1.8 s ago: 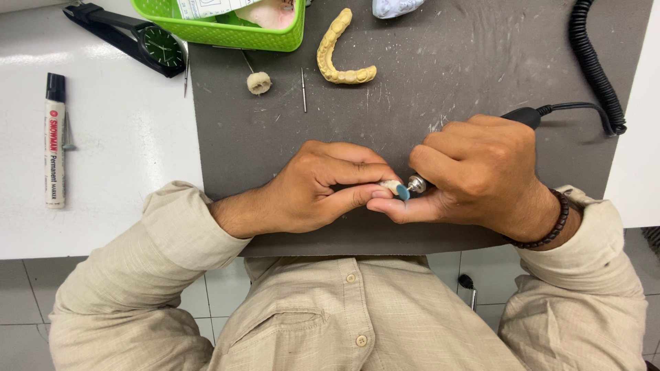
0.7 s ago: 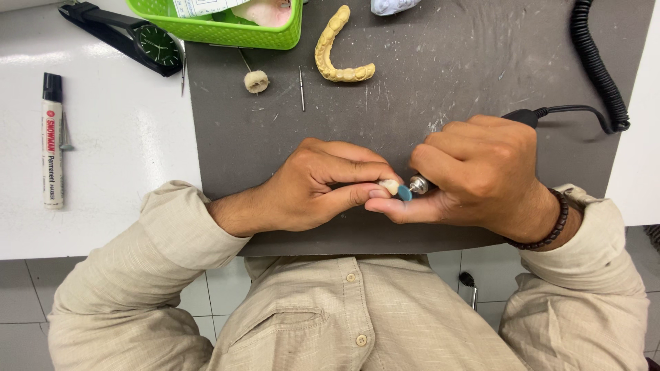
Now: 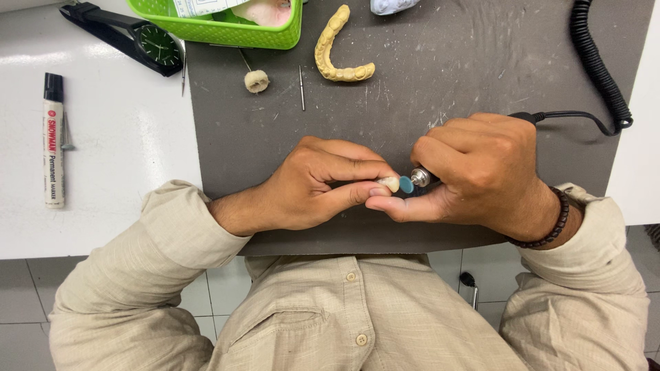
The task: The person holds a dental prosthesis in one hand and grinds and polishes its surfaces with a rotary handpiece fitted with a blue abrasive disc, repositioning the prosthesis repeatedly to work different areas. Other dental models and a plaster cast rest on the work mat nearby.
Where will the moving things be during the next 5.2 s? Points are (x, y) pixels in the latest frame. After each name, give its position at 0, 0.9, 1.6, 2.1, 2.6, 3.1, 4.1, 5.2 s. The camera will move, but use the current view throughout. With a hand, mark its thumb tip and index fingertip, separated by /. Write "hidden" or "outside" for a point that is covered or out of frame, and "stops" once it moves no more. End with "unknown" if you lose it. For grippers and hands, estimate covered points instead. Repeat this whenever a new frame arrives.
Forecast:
small white dental prosthesis: (389, 183) (374, 132) (384, 140) (385, 136) (387, 136) (387, 146) (389, 141) (388, 139)
black rotary handpiece with blue disc: (422, 177) (448, 116) (408, 131) (410, 131) (414, 130) (413, 138) (419, 133) (410, 136)
left hand: (379, 192)/(395, 180) (367, 147)/(383, 125) (375, 147)/(391, 133) (375, 143)/(389, 133) (375, 145)/(389, 131) (377, 152)/(392, 139) (377, 149)/(393, 134) (378, 148)/(391, 133)
right hand: (370, 198)/(441, 173) (417, 117)/(428, 109) (362, 157)/(415, 138) (361, 158)/(430, 137) (370, 161)/(436, 135) (370, 153)/(430, 138) (369, 155)/(432, 134) (373, 157)/(433, 139)

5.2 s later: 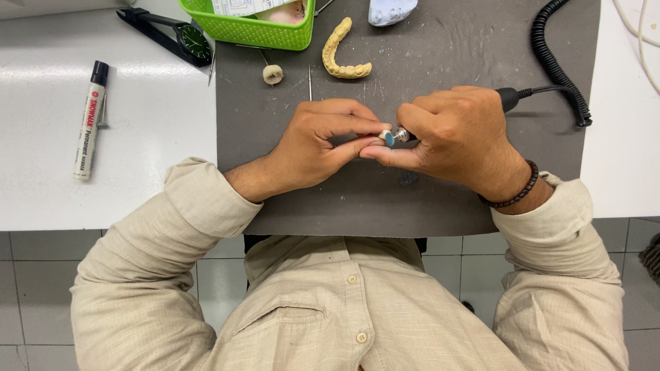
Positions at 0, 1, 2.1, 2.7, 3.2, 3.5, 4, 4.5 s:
small white dental prosthesis: (384, 135) (378, 133) (380, 139) (379, 139) (381, 143) (381, 144) (382, 121) (387, 132)
black rotary handpiece with blue disc: (403, 134) (413, 129) (402, 142) (401, 141) (406, 136) (403, 143) (431, 119) (416, 131)
left hand: (375, 143)/(386, 128) (375, 140)/(375, 123) (375, 146)/(374, 134) (375, 147)/(372, 133) (378, 151)/(374, 138) (377, 151)/(373, 139) (374, 133)/(384, 112) (378, 134)/(392, 130)
right hand: (370, 153)/(424, 136) (367, 157)/(422, 133) (369, 160)/(419, 139) (368, 162)/(424, 140) (371, 165)/(426, 141) (368, 166)/(423, 144) (383, 145)/(431, 121) (375, 145)/(425, 131)

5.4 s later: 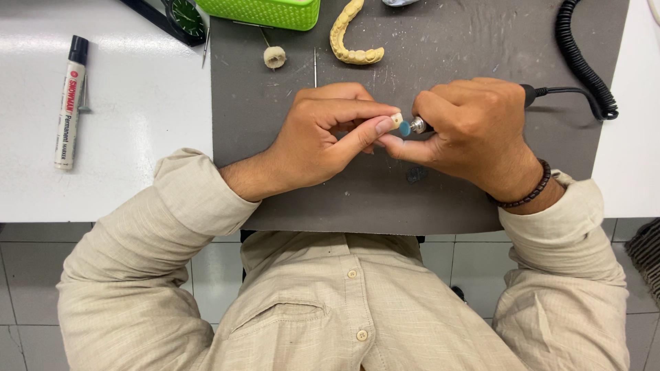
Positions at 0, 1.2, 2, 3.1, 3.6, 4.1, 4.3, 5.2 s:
small white dental prosthesis: (395, 121) (382, 100) (388, 119) (388, 119) (389, 120) (390, 121) (391, 123) (391, 127)
black rotary handpiece with blue disc: (420, 125) (442, 113) (418, 110) (414, 120) (415, 118) (413, 124) (425, 118) (420, 119)
left hand: (387, 122)/(399, 115) (374, 112)/(385, 90) (379, 132)/(388, 110) (380, 135)/(382, 114) (381, 137)/(382, 118) (383, 138)/(384, 118) (382, 139)/(385, 120) (381, 141)/(392, 117)
right hand: (380, 130)/(438, 126) (396, 105)/(406, 92) (375, 142)/(437, 115) (373, 146)/(432, 123) (372, 148)/(432, 122) (371, 148)/(431, 124) (378, 150)/(446, 121) (378, 149)/(443, 122)

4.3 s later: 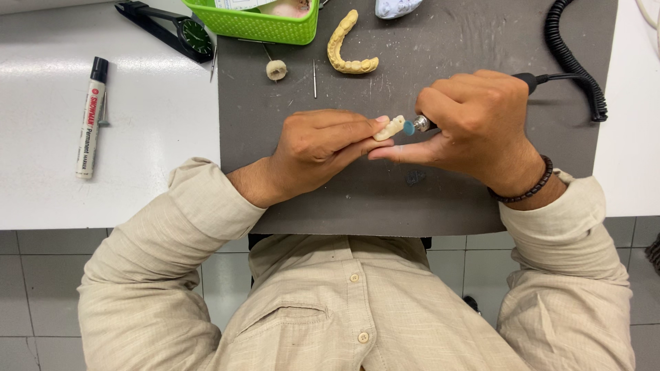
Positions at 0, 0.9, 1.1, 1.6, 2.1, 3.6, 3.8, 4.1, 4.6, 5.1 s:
black rotary handpiece with blue disc: (423, 123) (418, 124) (417, 122) (442, 116) (418, 124) (414, 127) (417, 124) (411, 130) (419, 119) (420, 124)
left hand: (381, 144)/(383, 125) (380, 146)/(390, 122) (380, 151)/(394, 125) (382, 129)/(385, 104) (380, 141)/(387, 117) (380, 141)/(383, 122) (382, 142)/(381, 126) (382, 143)/(383, 125) (379, 146)/(389, 123) (382, 141)/(386, 119)

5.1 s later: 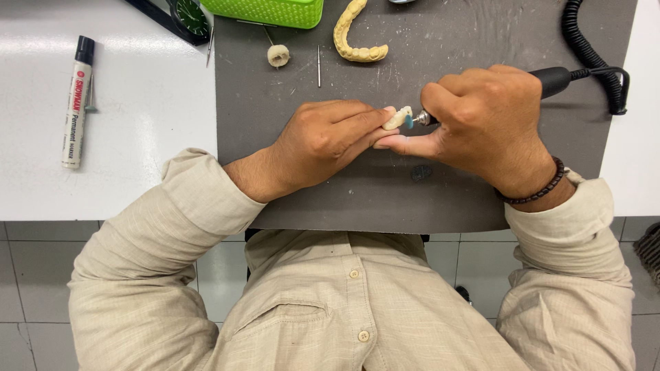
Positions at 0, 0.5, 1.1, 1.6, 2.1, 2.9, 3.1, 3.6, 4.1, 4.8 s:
small white dental prosthesis: (398, 117) (400, 121) (403, 132) (402, 135) (401, 128) (400, 121) (400, 123) stops
left hand: (386, 135)/(392, 112) (384, 137)/(396, 112) (385, 145)/(402, 122) (388, 153)/(403, 126) (381, 143)/(397, 119) (388, 139)/(391, 115) (389, 140)/(394, 116) stops

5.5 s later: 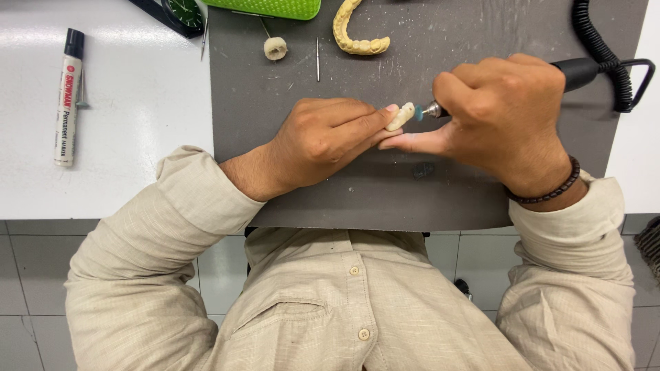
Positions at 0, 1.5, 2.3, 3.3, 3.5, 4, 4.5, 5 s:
left hand: (387, 138)/(395, 112) (392, 134)/(398, 110) (391, 133)/(397, 113) (390, 133)/(394, 111) (391, 133)/(394, 112) (390, 131)/(392, 110) (388, 127)/(391, 103) (387, 121)/(392, 101)
right hand: (391, 138)/(470, 114) (378, 144)/(445, 113) (386, 143)/(462, 112) (381, 144)/(456, 118) (384, 144)/(455, 114) (382, 140)/(453, 116) (388, 144)/(459, 113) (387, 137)/(453, 111)

